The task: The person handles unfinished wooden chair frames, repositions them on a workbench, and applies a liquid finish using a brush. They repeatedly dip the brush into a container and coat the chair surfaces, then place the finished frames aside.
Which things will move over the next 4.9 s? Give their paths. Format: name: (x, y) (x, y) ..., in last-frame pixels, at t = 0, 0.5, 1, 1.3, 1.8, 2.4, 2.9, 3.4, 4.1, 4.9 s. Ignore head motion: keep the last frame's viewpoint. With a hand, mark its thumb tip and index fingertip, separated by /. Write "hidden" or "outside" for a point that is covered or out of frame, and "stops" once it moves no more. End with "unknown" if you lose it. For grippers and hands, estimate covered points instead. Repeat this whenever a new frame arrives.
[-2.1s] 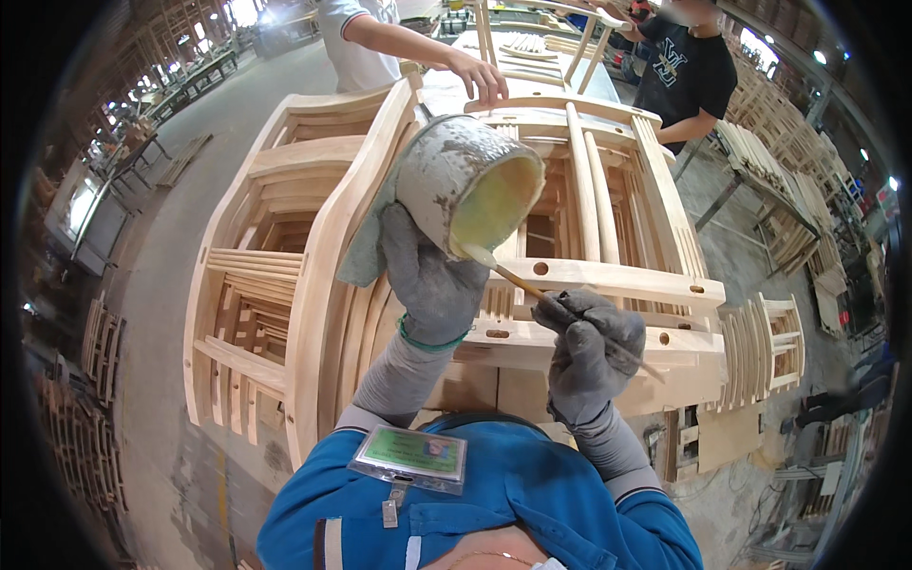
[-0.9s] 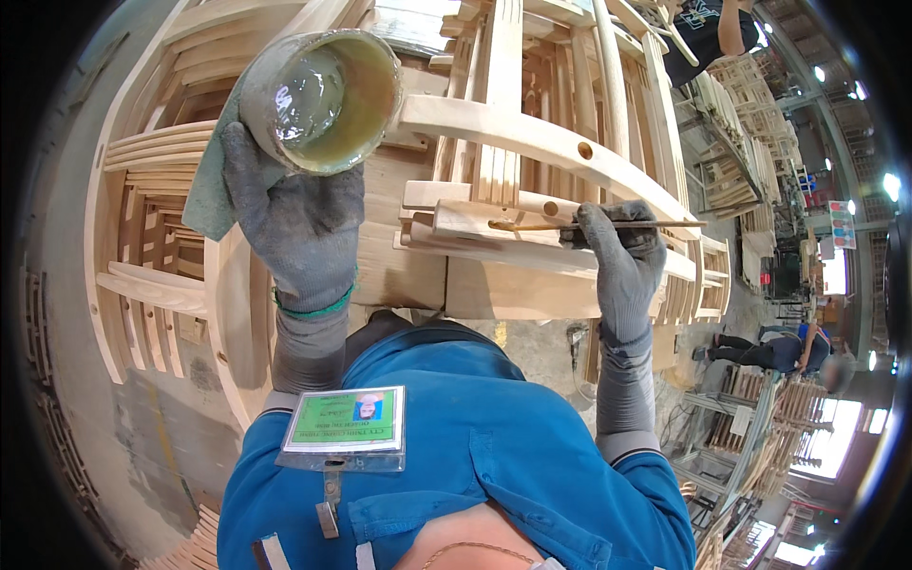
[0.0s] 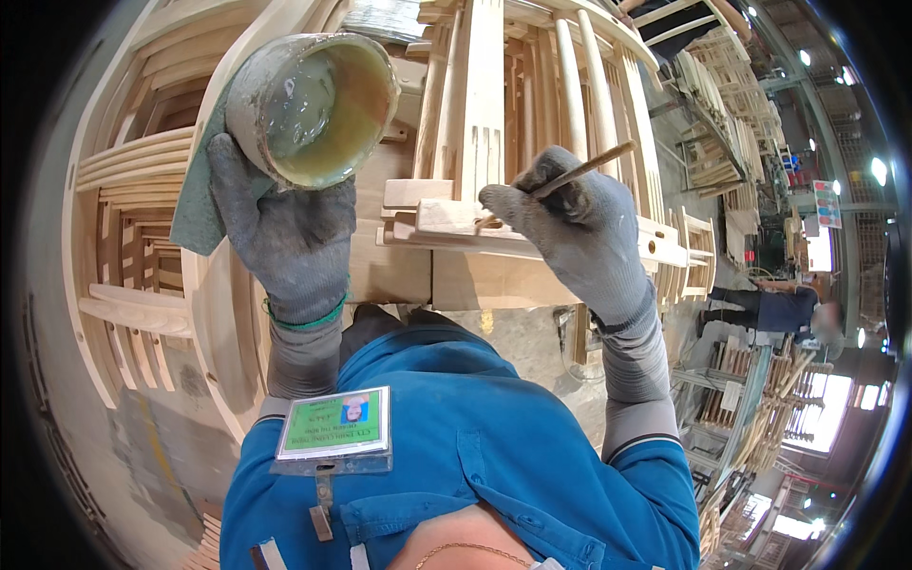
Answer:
white glue cup: (314, 110) (374, 49) (396, 36) (387, 39) (683, 444) outside outside outside outside outside
thin glue brush: (556, 184) (627, 248) (591, 244) (607, 281) (634, 546) outside outside outside outside outside
gray-green flat scraper: (202, 192) (249, 105) (284, 62) (270, 67) (690, 439) outside outside outside outside outside
left hand: (213, 162)/(253, 99) (264, 80)/(324, 30) (295, 48)/(353, 13) (343, 33)/outside (675, 451)/(696, 430) outside outside outside outside outside
right hand: (502, 206)/(526, 206) (589, 252)/(598, 238) (585, 231)/(580, 232) (620, 283)/(620, 276) (633, 545)/(640, 540) outside outside outside outside outside

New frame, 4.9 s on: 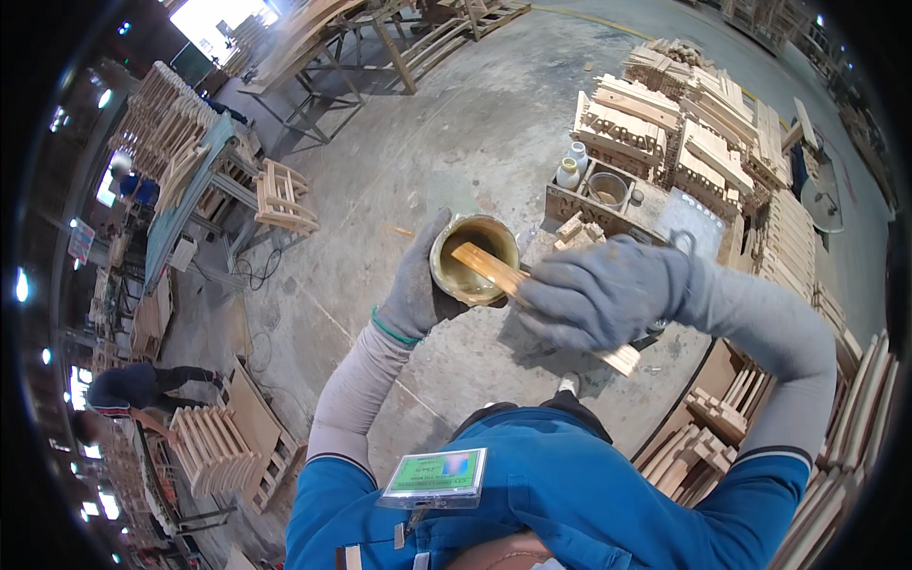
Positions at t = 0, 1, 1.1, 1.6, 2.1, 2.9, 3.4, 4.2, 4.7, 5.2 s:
white glue cup: (475, 259) (477, 293) (443, 277) (457, 282) (444, 259) (422, 239) (405, 251) (373, 272) (428, 258) (358, 310)
thin glue brush: (413, 235) (400, 263) (403, 255) (391, 215) (358, 202) (310, 206) (274, 221) (295, 240) (320, 214) (254, 286)
flat wooden stirring stick: (544, 306) (574, 282) (529, 376) (518, 405) (556, 398) (562, 379) (582, 382) (460, 464) (497, 376) (494, 399)
gray-green flat scraper: (456, 197) (467, 226) (457, 218) (449, 188) (414, 156) (353, 140) (326, 152) (255, 246) (404, 151) (292, 218)
left hand: (468, 246)/(485, 213) (438, 247)/(491, 242) (444, 245)/(495, 249) (432, 232)/(491, 224) (435, 240)/(447, 186) (401, 233)/(371, 182) (326, 229)/(363, 185) (260, 291)/(343, 180) (403, 262)/(378, 212) (272, 299)/(339, 224)
right hand: (559, 319)/(542, 303) (528, 319)/(517, 292) (497, 370)/(499, 355) (534, 411)/(517, 394) (535, 388)/(503, 377) (546, 395)/(502, 378) (574, 391)/(521, 380) (478, 475)/(442, 455) (536, 414)/(509, 369) (510, 427)/(474, 418)

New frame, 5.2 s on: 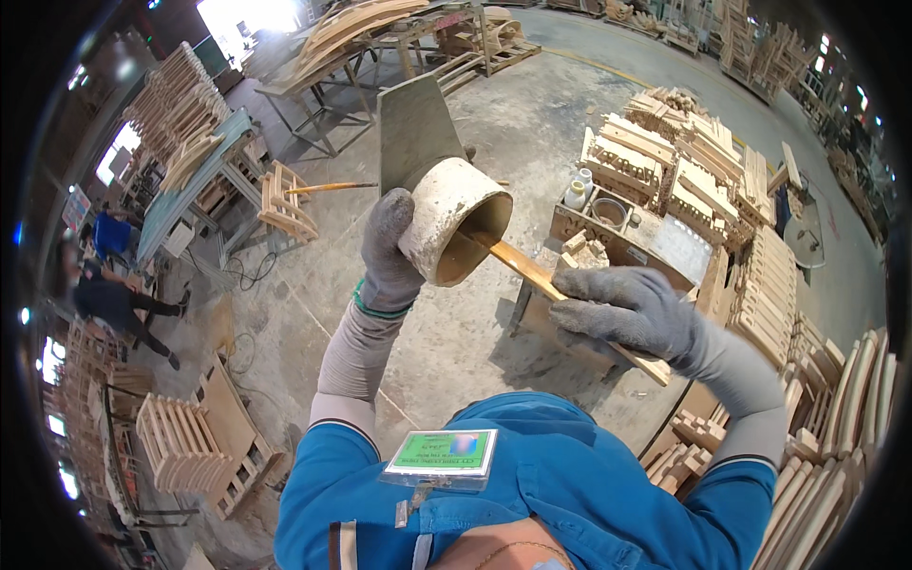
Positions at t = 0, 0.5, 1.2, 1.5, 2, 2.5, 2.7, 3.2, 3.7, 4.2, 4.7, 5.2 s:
white glue cup: (456, 221) (349, 256) (262, 431) (305, 505) outside outside hidden hidden hidden hidden hidden hidden
thin glue brush: (356, 185) (279, 287) (265, 493) (335, 555) outside outside hidden hidden hidden hidden hidden hidden
flat wooden stirring stick: (570, 302) (425, 335) (366, 448) (364, 519) (355, 520) outside outside hidden hidden hidden hidden hidden
gray-green flat scraper: (419, 131) (285, 213) (216, 447) (272, 523) outside hidden hidden hidden hidden hidden hidden hidden
left hand: (378, 196)/(450, 150) (324, 265)/(317, 227) (243, 459)/(238, 410) (300, 525)/(287, 495) outside unknown
right hand: (580, 334)/(560, 310) (453, 384)/(429, 355) (395, 462)/(374, 448) (400, 520)/(385, 519) (365, 521)/(345, 514) outside outside unknown

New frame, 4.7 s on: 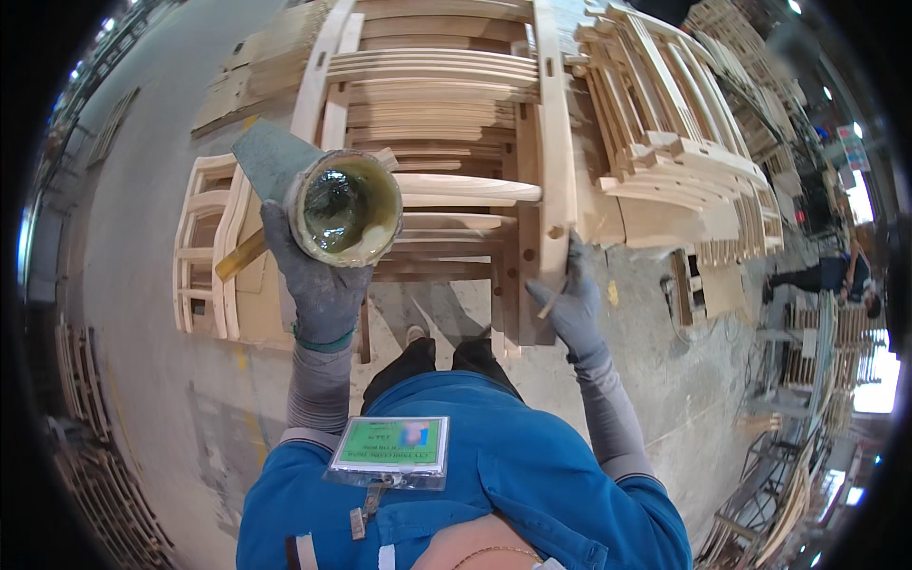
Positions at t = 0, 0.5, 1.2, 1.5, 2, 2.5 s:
white glue cup: (343, 208) (393, 216) (350, 232) (368, 229) (322, 225) (309, 231)
thin glue brush: (556, 296) (586, 302) (484, 304) (507, 275) (619, 226) (615, 231)
flat wooden stirring stick: (296, 221) (309, 216) (275, 242) (297, 238) (263, 248) (249, 256)
gray-green flat scraper: (278, 160) (322, 153) (265, 187) (292, 181) (249, 193) (236, 200)
wooden chair back frame: (435, 68) (416, 77) stops
left hand: (263, 213)/(322, 165) (319, 200)/(367, 159) (272, 233)/(320, 161) (295, 227)/(329, 176) (255, 233)/(291, 187) (263, 256)/(268, 206)
right hand: (544, 279)/(583, 226) (589, 302)/(604, 284) (492, 323)/(509, 309) (545, 280)/(543, 267) (604, 215)/(606, 218) (589, 218)/(594, 230)

